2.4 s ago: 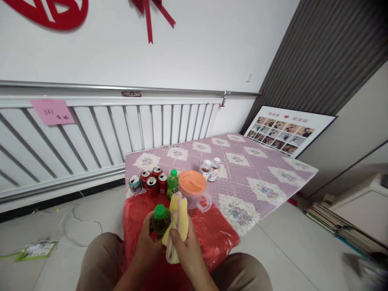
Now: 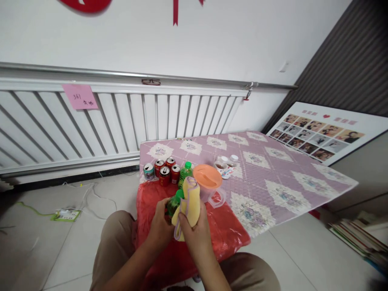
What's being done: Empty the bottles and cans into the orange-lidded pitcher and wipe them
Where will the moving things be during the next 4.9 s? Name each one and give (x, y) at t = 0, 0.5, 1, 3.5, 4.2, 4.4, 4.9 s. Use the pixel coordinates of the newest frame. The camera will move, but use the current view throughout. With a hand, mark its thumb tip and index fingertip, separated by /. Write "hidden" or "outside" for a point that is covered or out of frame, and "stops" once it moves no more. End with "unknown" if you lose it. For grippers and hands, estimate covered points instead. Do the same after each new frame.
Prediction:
green plastic bottle: (175, 205) (167, 202) (158, 193) (241, 176) stops
yellow cloth: (189, 206) (187, 218) (186, 243) (212, 234) stops
left hand: (181, 218)/(172, 200) (170, 207)/(164, 189) (163, 199)/(151, 186) unknown
right hand: (182, 212)/(193, 195) (188, 214)/(185, 209) (190, 234)/(183, 230) (232, 182)/(238, 179) (242, 194)/(252, 191) (243, 204)/(246, 199) (226, 224)/(223, 224)

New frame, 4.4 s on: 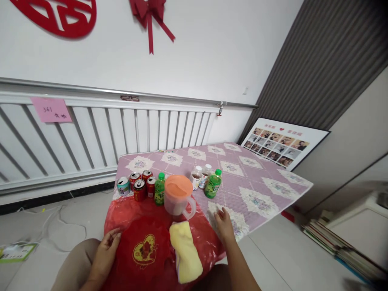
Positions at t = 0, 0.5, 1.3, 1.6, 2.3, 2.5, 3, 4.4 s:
green plastic bottle: (159, 189) (159, 189) (159, 189) (159, 189) (160, 189) (159, 190) (141, 198) (141, 230)
green bottle cap: (161, 175) (161, 175) (161, 175) (161, 175) (161, 175) (161, 177) (137, 179) (140, 219)
right hand: (216, 211)/(219, 206) (199, 233)/(197, 234) (198, 231)/(196, 229) (198, 231)/(196, 230) (199, 233)/(196, 233) (198, 233)/(195, 233) (197, 232)/(194, 231) (138, 219)/(144, 212)

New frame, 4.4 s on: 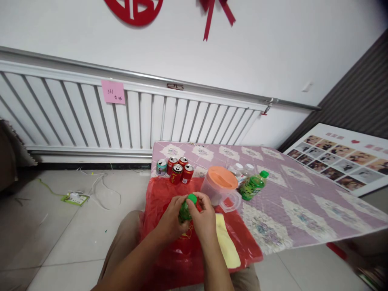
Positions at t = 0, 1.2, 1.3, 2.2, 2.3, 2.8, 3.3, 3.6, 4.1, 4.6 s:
green bottle cap: (192, 199) (192, 199) (192, 199) (191, 199) (191, 199) (204, 203) (204, 222) (196, 232) (171, 241) (159, 206)
left hand: (185, 220)/(190, 198) (185, 220)/(191, 196) (185, 219)/(191, 197) (185, 220)/(190, 197) (185, 220)/(190, 197) (185, 220)/(188, 195) (186, 221)/(184, 195) (180, 234)/(180, 219) (167, 245)/(171, 236) (157, 212)/(161, 201)
right hand: (189, 199)/(192, 195) (190, 200)/(195, 189) (188, 201)/(193, 193) (189, 201)/(194, 192) (189, 201)/(192, 194) (201, 204)/(204, 198) (203, 223)/(203, 217) (195, 234)/(194, 227) (171, 241)/(168, 235) (168, 242)/(166, 234)

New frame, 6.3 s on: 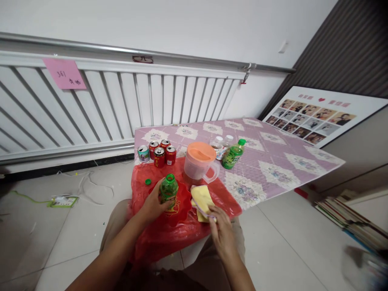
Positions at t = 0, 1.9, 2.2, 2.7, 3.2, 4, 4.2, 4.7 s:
yellow cloth: (203, 202) (212, 206) (213, 206) (213, 205) (221, 206) (223, 203) (217, 206) (214, 211)
right hand: (207, 218)/(204, 216) (220, 200)/(218, 198) (205, 194)/(207, 198) (212, 193)/(213, 193) (204, 199)/(203, 198) (219, 209)/(215, 204) (214, 214)/(208, 210) (240, 223)/(238, 220)

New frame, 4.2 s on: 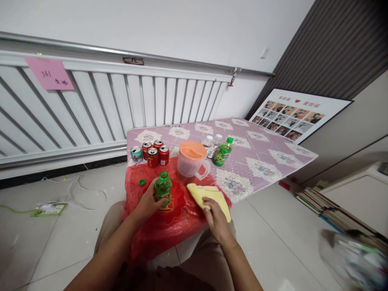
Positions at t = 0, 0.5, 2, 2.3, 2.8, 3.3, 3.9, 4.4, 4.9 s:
yellow cloth: (209, 200) (206, 205) (196, 201) (210, 200) (210, 196) (208, 201) stops
orange-lidded pitcher: (191, 160) (191, 160) (191, 160) (191, 160) (191, 160) (190, 159) (192, 155) (200, 161) hidden
right hand: (206, 207)/(201, 205) (230, 215)/(229, 212) (200, 218)/(195, 204) (218, 207)/(214, 195) (213, 204)/(215, 192) (207, 163)/(203, 169) (214, 145)/(215, 157) (223, 144)/(227, 158) unknown

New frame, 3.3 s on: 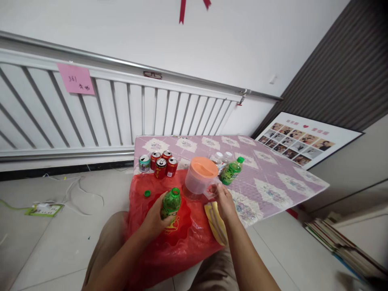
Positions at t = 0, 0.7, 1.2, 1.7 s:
orange-lidded pitcher: (201, 177) (206, 174) (216, 183) hidden
right hand: (219, 183)/(213, 189) (229, 167)/(229, 179) (241, 168)/(243, 182) unknown

